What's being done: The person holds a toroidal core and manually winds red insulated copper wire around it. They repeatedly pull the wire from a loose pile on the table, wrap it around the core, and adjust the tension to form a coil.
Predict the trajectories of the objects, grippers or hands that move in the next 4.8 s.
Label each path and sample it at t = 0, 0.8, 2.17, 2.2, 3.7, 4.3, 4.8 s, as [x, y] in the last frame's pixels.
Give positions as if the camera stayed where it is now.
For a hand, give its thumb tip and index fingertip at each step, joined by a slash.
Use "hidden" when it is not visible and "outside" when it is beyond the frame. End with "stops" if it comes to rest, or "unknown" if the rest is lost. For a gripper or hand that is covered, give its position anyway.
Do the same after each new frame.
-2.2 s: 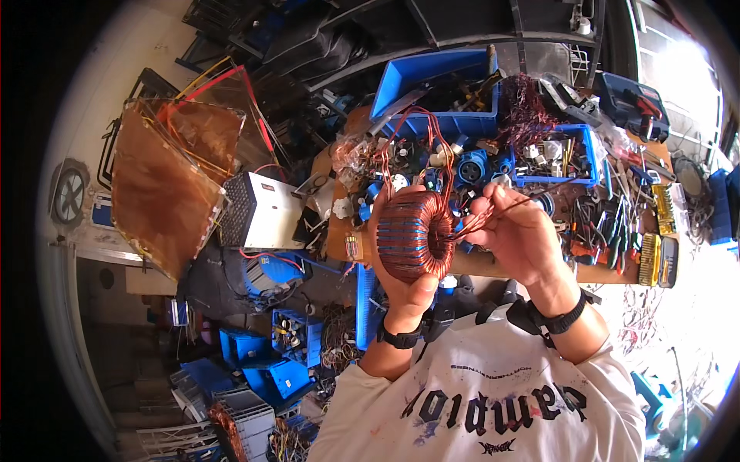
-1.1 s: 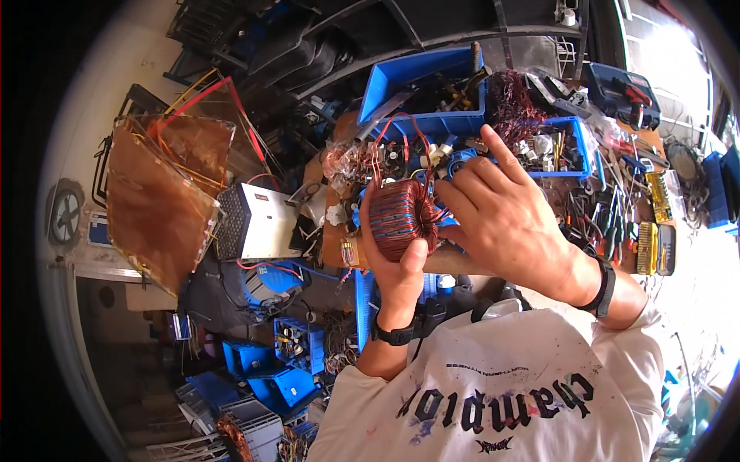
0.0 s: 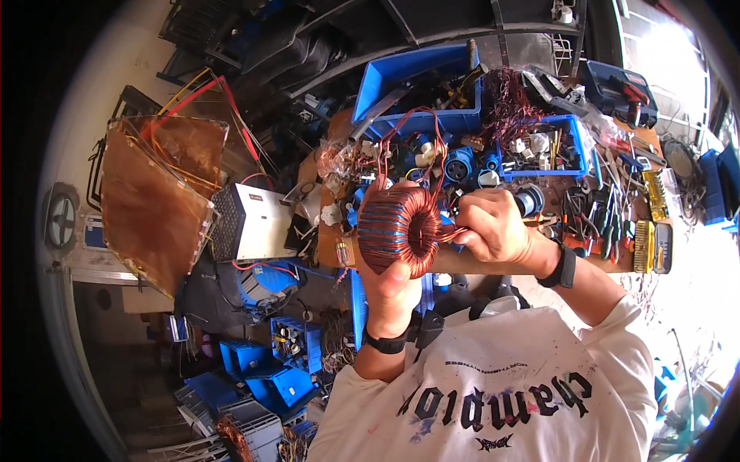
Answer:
copper-wound toroidal core: [399, 231] [410, 211] [345, 198] [347, 198] [330, 210] [332, 208] [326, 215]
left hand: [396, 264]/[390, 185] [437, 230]/[382, 194] [322, 190]/[360, 175] [325, 192]/[362, 176] [316, 214]/[345, 181] [326, 224]/[336, 176] [313, 233]/[330, 175]
right hand: [450, 246]/[462, 226] [415, 224]/[424, 186] [375, 175]/[385, 151] [378, 166]/[386, 143] [365, 201]/[397, 164] [379, 234]/[395, 234] [381, 245]/[381, 242]

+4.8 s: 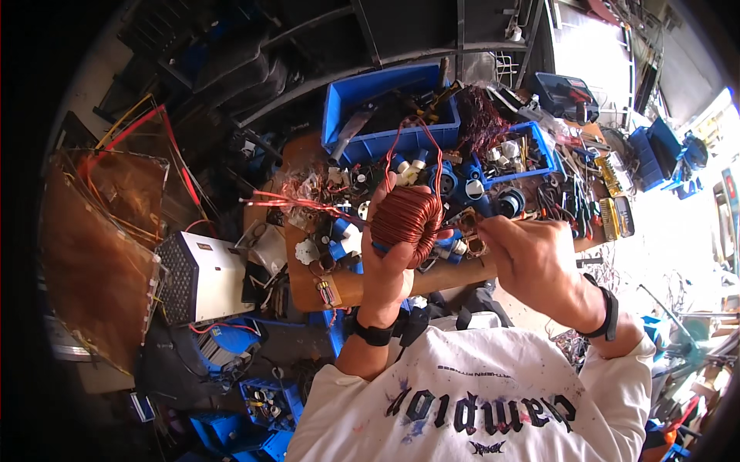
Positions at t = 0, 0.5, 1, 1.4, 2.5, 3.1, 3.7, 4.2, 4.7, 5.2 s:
copper-wound toroidal core: [407, 223] [410, 215] [439, 223] [437, 228] [456, 222] [499, 222] [510, 224] [495, 204] [503, 213] [499, 205]
left hand: [409, 244]/[389, 177] [433, 235]/[386, 172] [474, 252]/[402, 174] [471, 256]/[402, 182] [491, 248]/[427, 178] [524, 260]/[454, 171] [532, 269]/[487, 174] [526, 232]/[466, 164] [532, 245]/[470, 172] [511, 249]/[466, 159]
right hand: [492, 242]/[494, 238] [486, 257]/[486, 246] [487, 252]/[480, 243] [489, 250]/[482, 246] [497, 241]/[494, 231] [484, 252]/[482, 232] [485, 256]/[490, 221] [510, 230]/[499, 214] [531, 218]/[504, 201] [541, 186]/[497, 179]

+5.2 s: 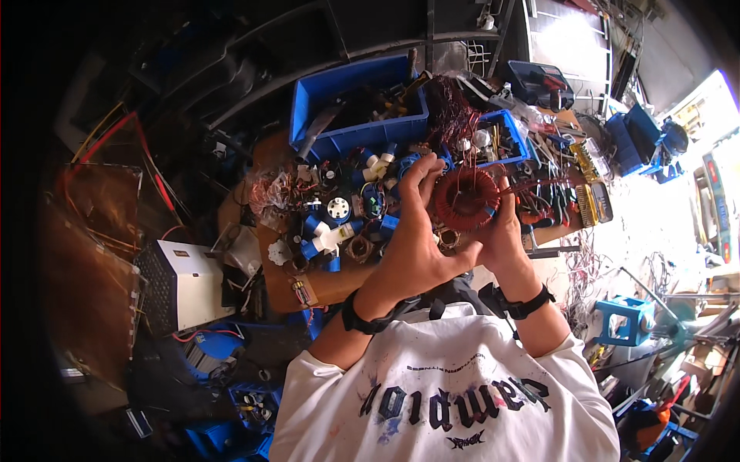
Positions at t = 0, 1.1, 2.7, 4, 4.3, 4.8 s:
copper-wound toroidal core: [466, 200] [480, 223] [486, 236] [527, 260] [510, 232] [497, 226]
left hand: [477, 246]/[426, 156] [370, 133]/[374, 137] [421, 158]/[409, 188] [405, 233]/[391, 221] [388, 182]/[399, 173] [402, 172]/[416, 173]
right hand: [510, 179]/[463, 174] [506, 188]/[466, 194] [505, 208]/[475, 209] [546, 227]/[501, 238] [521, 190]/[484, 218] [513, 184]/[470, 208]

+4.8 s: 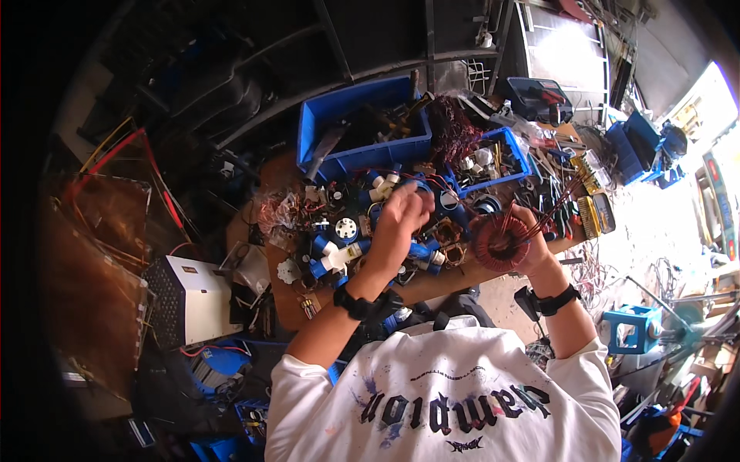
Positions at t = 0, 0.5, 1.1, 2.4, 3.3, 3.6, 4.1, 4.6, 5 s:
copper-wound toroidal core: [499, 241] [499, 256] [502, 246] [477, 203] [466, 219] [491, 216] [490, 210] [490, 186] [487, 187]
left hand: [408, 193]/[422, 193] [377, 147]/[387, 174] [359, 143]/[372, 157] [444, 215]/[469, 215] [441, 220]/[456, 196] [480, 204]/[475, 189] [482, 199]/[478, 184] [494, 179]/[474, 179] [491, 181]/[474, 180]
right hand: [514, 201]/[474, 225] [517, 218]/[473, 238] [520, 203]/[472, 229] [506, 176]/[474, 181] [537, 169]/[513, 159] [520, 198]/[509, 188] [517, 192]/[514, 182] [534, 181]/[534, 167] [531, 180]/[529, 174]

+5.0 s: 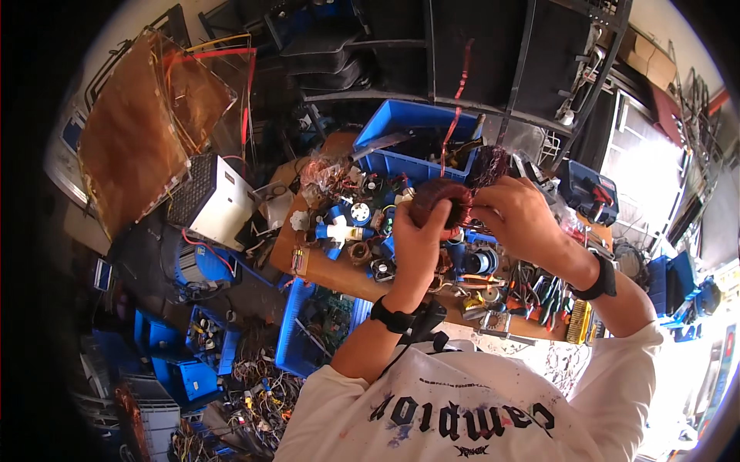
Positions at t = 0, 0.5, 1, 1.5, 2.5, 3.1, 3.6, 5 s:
copper-wound toroidal core: [442, 206] [434, 204] [415, 204] [403, 213] [349, 224] [333, 214] [351, 209] [375, 223]
left hand: [442, 199]/[438, 198] [409, 189]/[437, 185] [385, 188]/[414, 182] [377, 205]/[393, 192] [316, 225]/[336, 205] [292, 221]/[324, 193] [310, 204]/[348, 182] [335, 213]/[370, 198]
right hand: [476, 213]/[480, 209] [518, 195]/[512, 196] [515, 181]/[510, 185] [513, 162]/[515, 171] [498, 197]/[501, 177] [492, 197]/[497, 214] [498, 190]/[495, 212] [457, 261]/[458, 241]

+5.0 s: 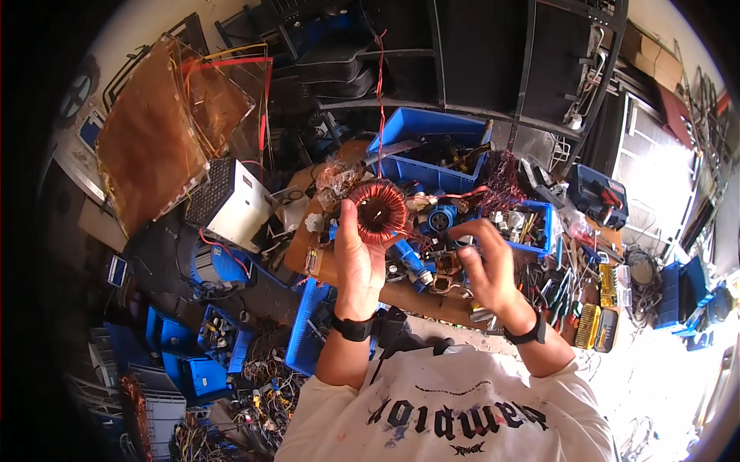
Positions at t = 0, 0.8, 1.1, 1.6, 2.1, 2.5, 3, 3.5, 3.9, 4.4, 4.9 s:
copper-wound toroidal core: [377, 211] [392, 216] [417, 219] [432, 222] [457, 229] [453, 215] [433, 202] [403, 190] [393, 183] [395, 193] [395, 198]
left hand: [340, 201]/[373, 189] [353, 204]/[393, 191] [378, 200]/[420, 196] [402, 199]/[438, 203] [431, 198]/[462, 209] [444, 196]/[453, 199] [438, 194]/[430, 197] [385, 172]/[403, 177] [381, 164]/[396, 172] [386, 175]/[401, 183] [389, 183]/[396, 193]
right hand: [453, 247]/[454, 229] [482, 207]/[484, 205] [482, 203]/[478, 199] [466, 193]/[462, 192] [457, 203]/[450, 199] [481, 183]/[474, 170] [444, 219]/[452, 214] [433, 203]/[437, 202] [423, 206]/[433, 211] [398, 195]/[408, 207] [394, 204]/[404, 208]

